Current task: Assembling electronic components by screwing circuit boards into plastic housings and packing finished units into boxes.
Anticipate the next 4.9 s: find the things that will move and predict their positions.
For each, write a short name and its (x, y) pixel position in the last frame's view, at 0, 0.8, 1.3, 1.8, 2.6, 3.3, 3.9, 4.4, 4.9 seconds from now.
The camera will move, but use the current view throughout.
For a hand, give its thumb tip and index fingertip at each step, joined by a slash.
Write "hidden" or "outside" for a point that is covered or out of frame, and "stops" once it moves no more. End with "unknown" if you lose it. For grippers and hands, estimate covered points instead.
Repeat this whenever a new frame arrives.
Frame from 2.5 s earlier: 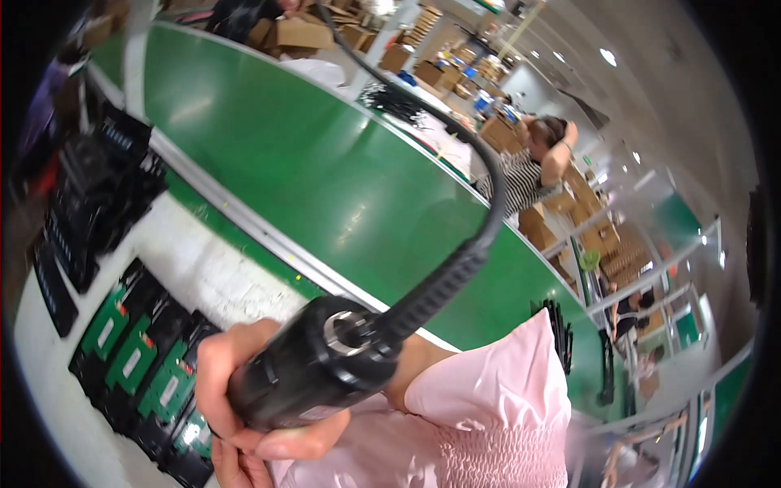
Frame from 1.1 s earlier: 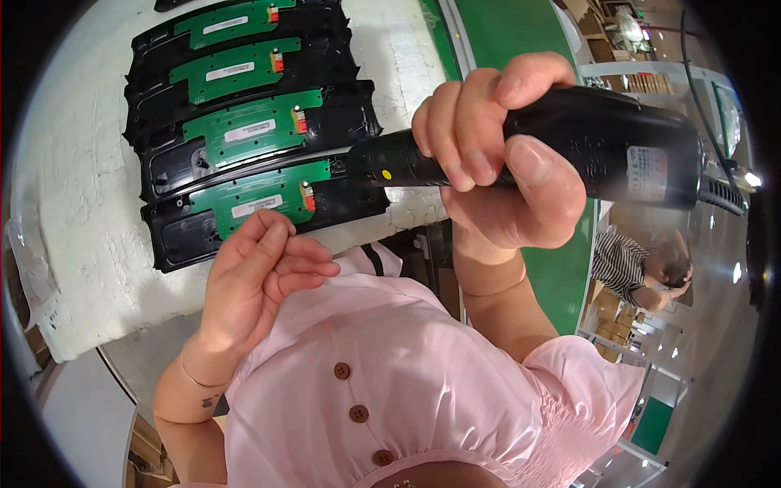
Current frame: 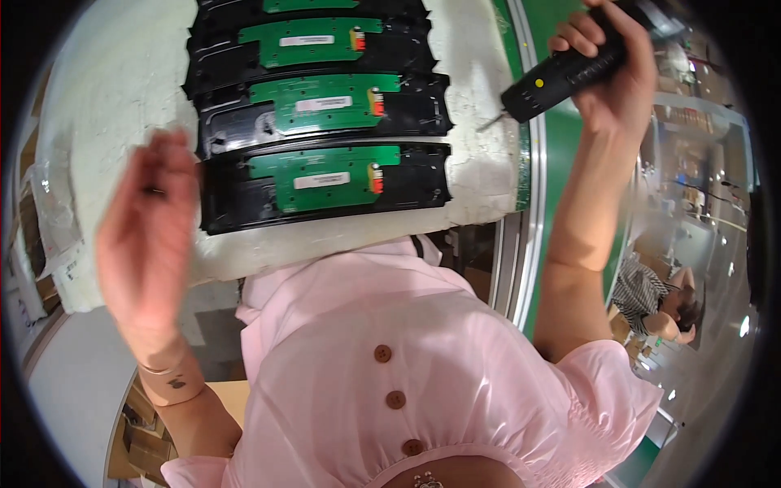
black electric screwdriver: (583, 63) (482, 51) (488, 51) stops
black housing with green circuit board: (323, 184) (323, 184) (322, 192) (321, 126) (329, 155) (311, 131) (319, 144) (607, 174) (592, 173)
black housing with green circuit board: (323, 110) (323, 110) (323, 110) (321, 138) (328, 169) (310, 139) (326, 158) (603, 171) (590, 171)
black housing with green circuit board: (309, 46) (309, 46) (309, 46) (301, 53) (294, 11) (312, 107) (314, 117) (606, 173) (591, 173)
black housing with green circuit board: (305, 6) (305, 6) (305, 6) (305, 6) outside (311, 119) (316, 130) (605, 173) (591, 172)
right hand: (612, 9)/outside (477, 76)/(494, 32) (399, 206)/(378, 172) (362, 64)/(345, 42) (336, 15)/outside (345, 146)/(313, 49) (363, 200)/(338, 106) (604, 182)/(604, 164) (603, 185)/(602, 171)

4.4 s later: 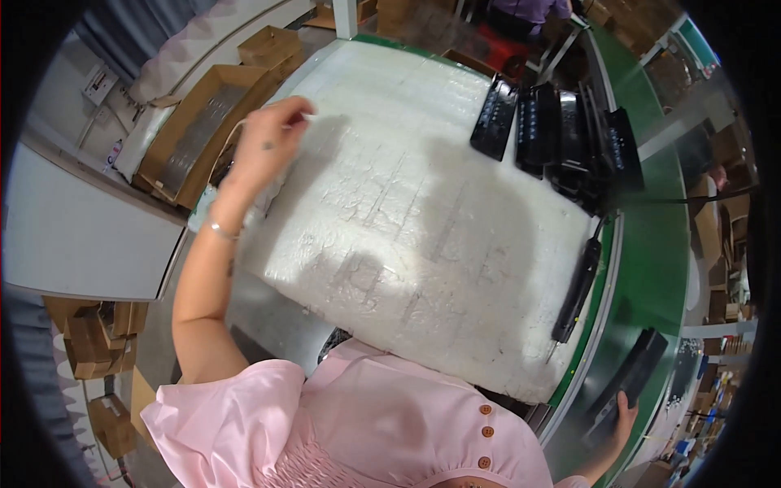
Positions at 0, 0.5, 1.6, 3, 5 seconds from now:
small plastic-wrapped box of black screws: (258, 163) (258, 163) (283, 140) stops
handful of small black screws: hidden (226, 216) (226, 216) (226, 216) (262, 272)
left hand: (306, 124)/(312, 112) (261, 170)/(242, 115) (236, 169)/(236, 161) (213, 264)/(211, 240) (248, 255)/(248, 236)
right hand: (622, 392)/(629, 381) (621, 397)/(626, 388) (414, 240)/(406, 213) (197, 221)/(192, 235) (228, 253)/(221, 255)

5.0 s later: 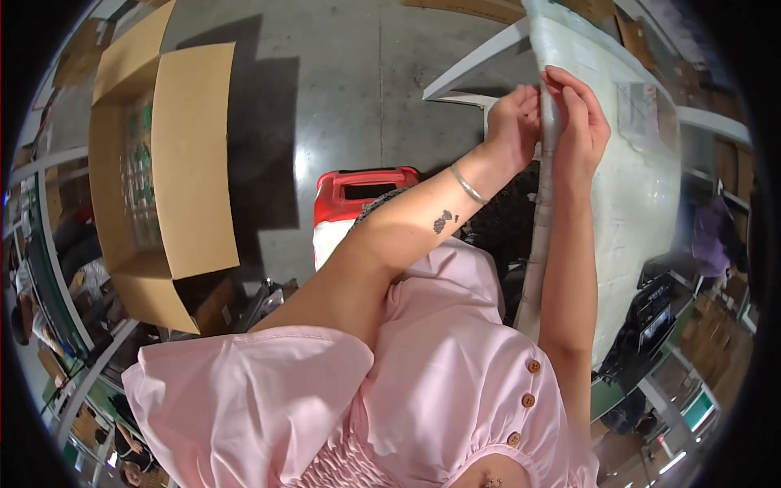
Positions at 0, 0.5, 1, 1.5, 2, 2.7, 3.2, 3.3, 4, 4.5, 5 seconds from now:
left hand: (520, 81)/(544, 80) (452, 126)/(470, 142) (296, 69)/(309, 77) (300, 85)/(300, 92) (309, 72)/(307, 73) (313, 65)/(308, 70) (317, 75)/(311, 77) (327, 66)/(320, 69) (323, 68)/(315, 69) (324, 71)/(322, 71) (369, 66)/(363, 69)
right hand: (569, 85)/(554, 69) (532, 32)/(532, 14) (552, 13)/(553, 9) (629, 56)/(624, 48) (608, 69)/(599, 57) (539, 98)/(535, 90) (621, 114)/(625, 116) (631, 122)/(635, 127) (547, 114)/(544, 111) (582, 129)/(582, 131) (606, 113)/(606, 117)

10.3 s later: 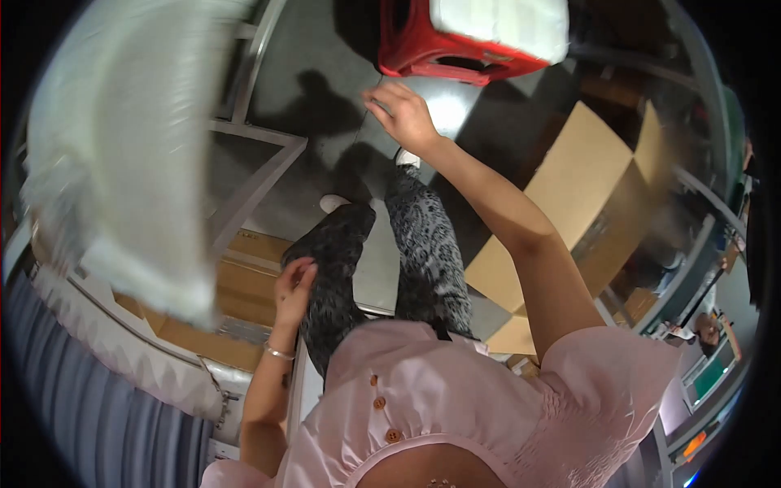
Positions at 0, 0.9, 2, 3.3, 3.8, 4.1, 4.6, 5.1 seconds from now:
left hand: (313, 268)/(312, 260) (334, 119)/(340, 118) (314, 125)/(319, 123) (306, 121)/(309, 121) (311, 123)/(315, 122) (309, 131)/(313, 128) (323, 148)/(329, 145) (307, 140)/(312, 133)
right hand: (371, 108)/(367, 96) (344, 100)/(341, 96) (268, 56)/(266, 52) (277, 73)/(271, 71) (277, 78)/(273, 77) (310, 128)/(307, 127) (293, 135)/(294, 134) (292, 137)/(293, 135)

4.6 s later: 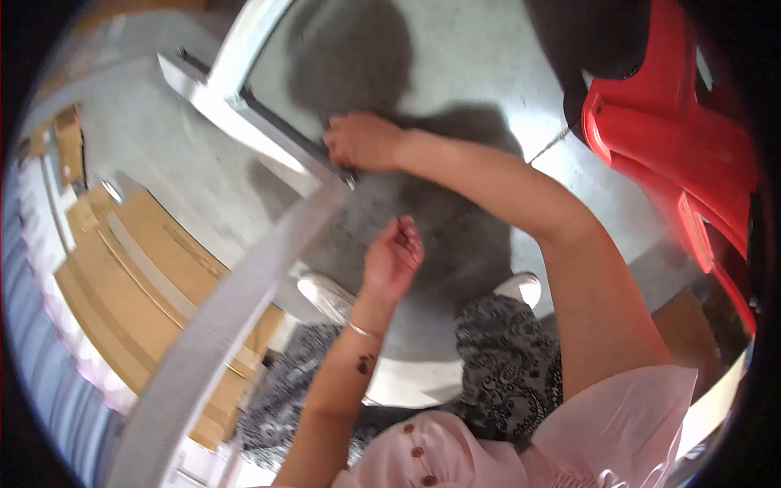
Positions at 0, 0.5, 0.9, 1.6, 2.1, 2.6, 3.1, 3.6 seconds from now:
left hand: (390, 219)/(404, 220) (365, 197)/(383, 186) (370, 200)/(389, 186) (384, 262)/(412, 269) (219, 273)/(229, 287) (263, 281)/(263, 278) (280, 328)/(283, 330) (280, 342)/(287, 343)
right hand: (343, 160)/(345, 159) (334, 184)/(338, 180) (360, 177)/(360, 178) (362, 186)/(359, 184) (186, 221)/(203, 225) (292, 152)/(273, 172) (342, 309)/(351, 304) (278, 292)/(274, 287)

